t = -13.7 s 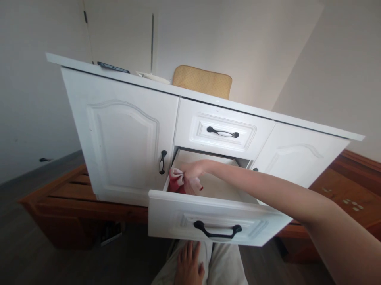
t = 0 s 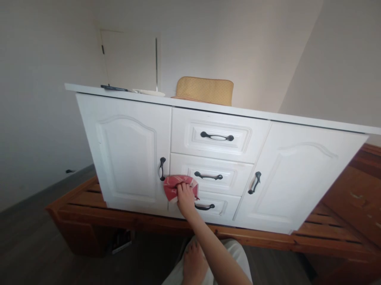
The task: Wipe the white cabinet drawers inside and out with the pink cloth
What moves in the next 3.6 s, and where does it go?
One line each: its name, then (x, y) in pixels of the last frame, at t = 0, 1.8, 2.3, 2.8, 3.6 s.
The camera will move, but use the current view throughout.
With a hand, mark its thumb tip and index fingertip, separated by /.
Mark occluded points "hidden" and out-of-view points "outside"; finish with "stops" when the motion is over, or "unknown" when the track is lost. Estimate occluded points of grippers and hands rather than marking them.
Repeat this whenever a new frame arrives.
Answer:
pink patterned cloth: (180, 188) (245, 207) (225, 260) (221, 256) (220, 256)
left hand: (206, 253)/(202, 243) (209, 253)/(200, 238) (203, 250)/(199, 237) (199, 244)/(200, 231) (214, 183)/(213, 179)
right hand: (182, 195)/(177, 189) (247, 202)/(248, 200) (235, 268)/(235, 253) (235, 266)/(233, 253) (234, 263)/(232, 257)

